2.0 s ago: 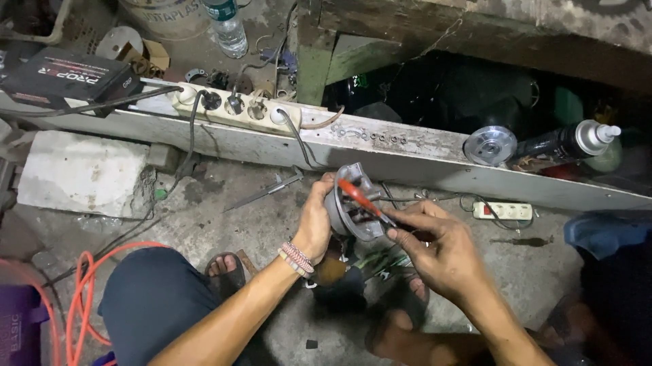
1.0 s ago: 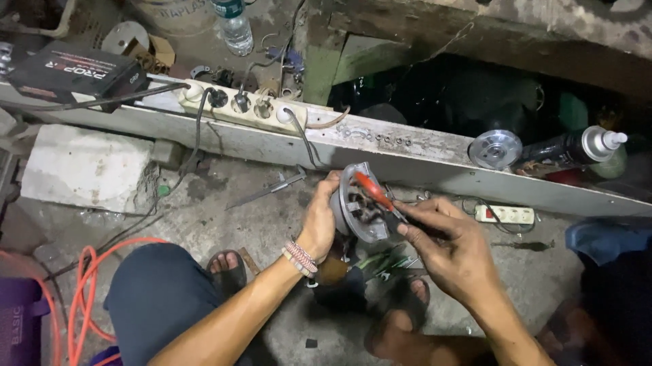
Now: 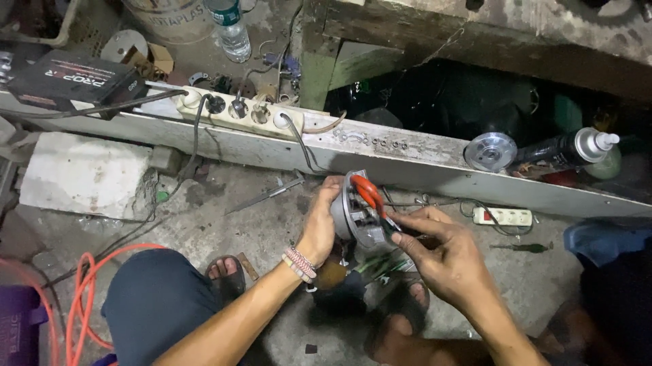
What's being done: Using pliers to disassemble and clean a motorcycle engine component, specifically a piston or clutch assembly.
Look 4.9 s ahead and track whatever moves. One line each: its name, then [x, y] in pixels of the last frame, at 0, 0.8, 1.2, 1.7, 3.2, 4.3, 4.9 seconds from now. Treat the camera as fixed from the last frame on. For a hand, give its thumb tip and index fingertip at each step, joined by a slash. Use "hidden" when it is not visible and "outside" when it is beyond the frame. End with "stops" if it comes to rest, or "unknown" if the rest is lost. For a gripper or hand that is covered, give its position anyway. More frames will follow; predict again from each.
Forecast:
large scissors with red handles: [393, 224] [397, 225] [395, 225] [396, 226] [432, 218] [440, 222] [425, 224]
left hand: [333, 187]/[354, 186] [333, 190]/[352, 200] [334, 205]/[344, 192] [329, 187]/[349, 189] [348, 189]/[359, 180] [340, 176]/[350, 182] [342, 176]/[349, 185]
right hand: [394, 238]/[389, 214] [398, 239]/[395, 217] [396, 240]/[391, 217] [398, 242]/[392, 219] [416, 218]/[427, 213] [421, 218]/[420, 204] [409, 226]/[408, 223]

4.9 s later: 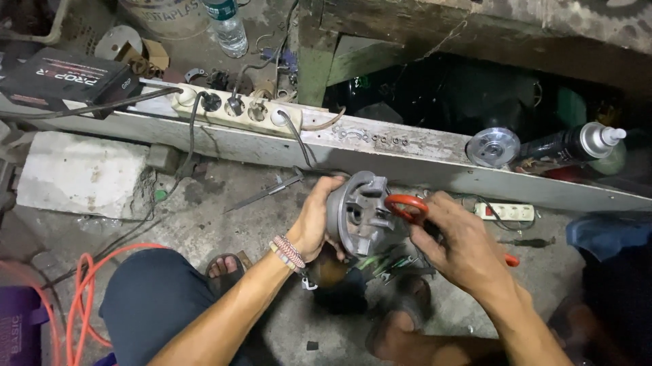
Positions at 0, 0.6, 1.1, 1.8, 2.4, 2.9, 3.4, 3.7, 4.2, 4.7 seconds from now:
round silver metal pulley housing: [358, 213] [360, 219] [360, 220] [361, 223] [361, 221] [360, 218] [362, 223] [364, 225] [365, 228] [360, 222]
large scissors with red handles: [428, 225] [423, 231] [422, 234] [417, 237] [410, 237] [429, 229] [415, 230] [416, 229] [405, 233] [388, 238]
left hand: [342, 176]/[350, 184] [349, 181]/[353, 195] [352, 178]/[356, 193] [357, 177]/[360, 188] [359, 180]/[361, 189] [346, 184]/[353, 186] [353, 187]/[360, 184] [361, 188]/[368, 188] [351, 194]/[364, 198] [348, 184]/[359, 195]
right hand: [411, 226]/[410, 223] [400, 236]/[403, 227] [403, 239]/[405, 231] [401, 241]/[409, 237] [385, 242]/[403, 239] [416, 236]/[434, 224] [406, 236]/[417, 227] [406, 233]/[415, 225] [406, 244]/[406, 230] [417, 252]/[395, 235]

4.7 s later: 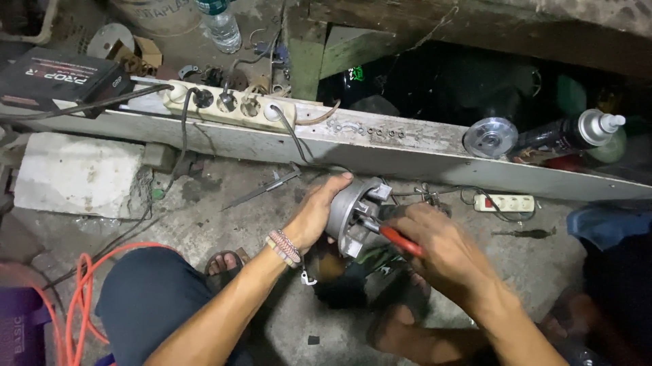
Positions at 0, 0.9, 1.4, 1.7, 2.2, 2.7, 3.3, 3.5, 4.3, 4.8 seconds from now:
round silver metal pulley housing: [357, 216] [348, 211] [346, 212] [342, 207] [342, 211] [341, 210] [338, 194] stops
large scissors with red handles: [385, 232] [402, 234] [399, 228] [398, 225] [398, 229] [400, 240] [430, 231] [442, 224] [497, 203] [497, 182]
left hand: [344, 178]/[355, 189] [343, 168]/[351, 185] [342, 167]/[352, 187] [335, 163]/[346, 183] [334, 170]/[346, 179] [331, 166]/[345, 169] [311, 157]/[332, 164] [311, 157]/[336, 163] [309, 161]/[327, 164] [308, 169]/[323, 163]
right hand: [414, 244]/[392, 228] [395, 232]/[378, 216] [388, 232]/[371, 213] [394, 230]/[372, 210] [383, 231]/[371, 215] [393, 236]/[376, 209] [417, 221]/[420, 196] [427, 224]/[435, 213] [497, 216]/outside [493, 211]/[555, 142]

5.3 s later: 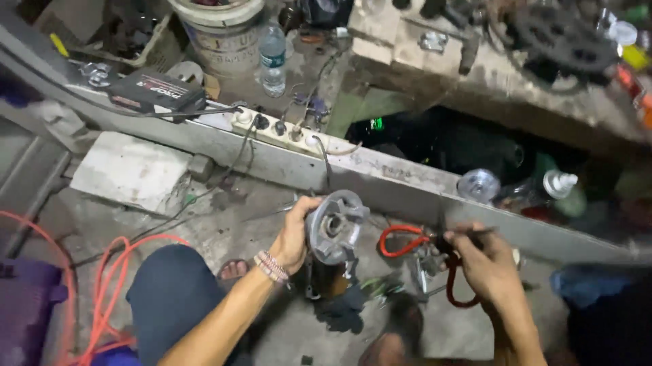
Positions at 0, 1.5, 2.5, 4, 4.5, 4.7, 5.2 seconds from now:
round silver metal pulley housing: [336, 226] [336, 258] [339, 255] [339, 253] [339, 250] [329, 245] [336, 256]
large scissors with red handles: [441, 242] [356, 312] [352, 307] [357, 304] [364, 301] [369, 303] [354, 312]
left hand: [316, 198]/[333, 208] [337, 224]/[316, 248] [338, 223]/[321, 249] [335, 222]/[329, 246] [334, 218]/[324, 244] [318, 217]/[330, 221] [332, 223]/[326, 242]
right hand: [450, 234]/[447, 237] [347, 288]/[353, 296] [345, 283]/[352, 294] [351, 281]/[356, 286] [358, 278]/[362, 283] [362, 280]/[365, 284] [345, 289]/[350, 295]

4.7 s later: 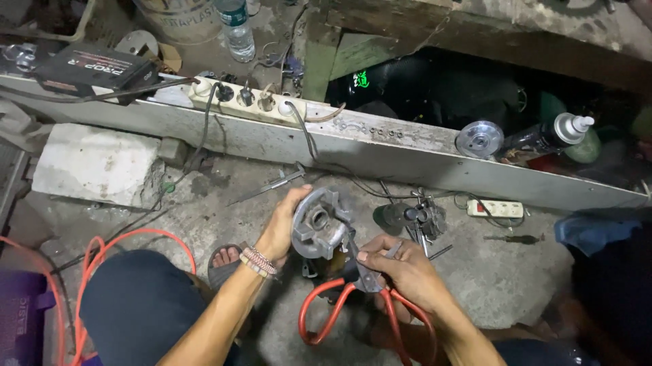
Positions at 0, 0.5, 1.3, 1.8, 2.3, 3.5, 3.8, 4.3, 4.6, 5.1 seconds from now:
round silver metal pulley housing: [321, 223] [329, 235] [328, 234] [328, 230] [326, 230] [324, 221] [320, 218] [326, 224] [321, 216] [323, 215]
large scissors with red handles: [370, 281] [355, 292] [357, 281] [358, 281] [358, 282] [361, 276] [371, 277] [365, 279] [373, 277] [365, 287]
left hand: [304, 194]/[319, 196] [320, 199]/[315, 222] [320, 197]/[316, 225] [315, 194]/[314, 219] [315, 194]/[315, 224] [304, 190]/[319, 195] [299, 190]/[308, 192] [306, 194]/[317, 197] [295, 188]/[305, 202] [295, 192]/[295, 202]
right hand: [360, 258]/[363, 261] [342, 269]/[348, 275] [345, 255]/[358, 264] [347, 258]/[355, 264] [344, 261]/[352, 265] [354, 254]/[360, 257] [363, 253]/[367, 255] [355, 255]/[363, 257] [362, 254]/[370, 255] [353, 264]/[359, 264]

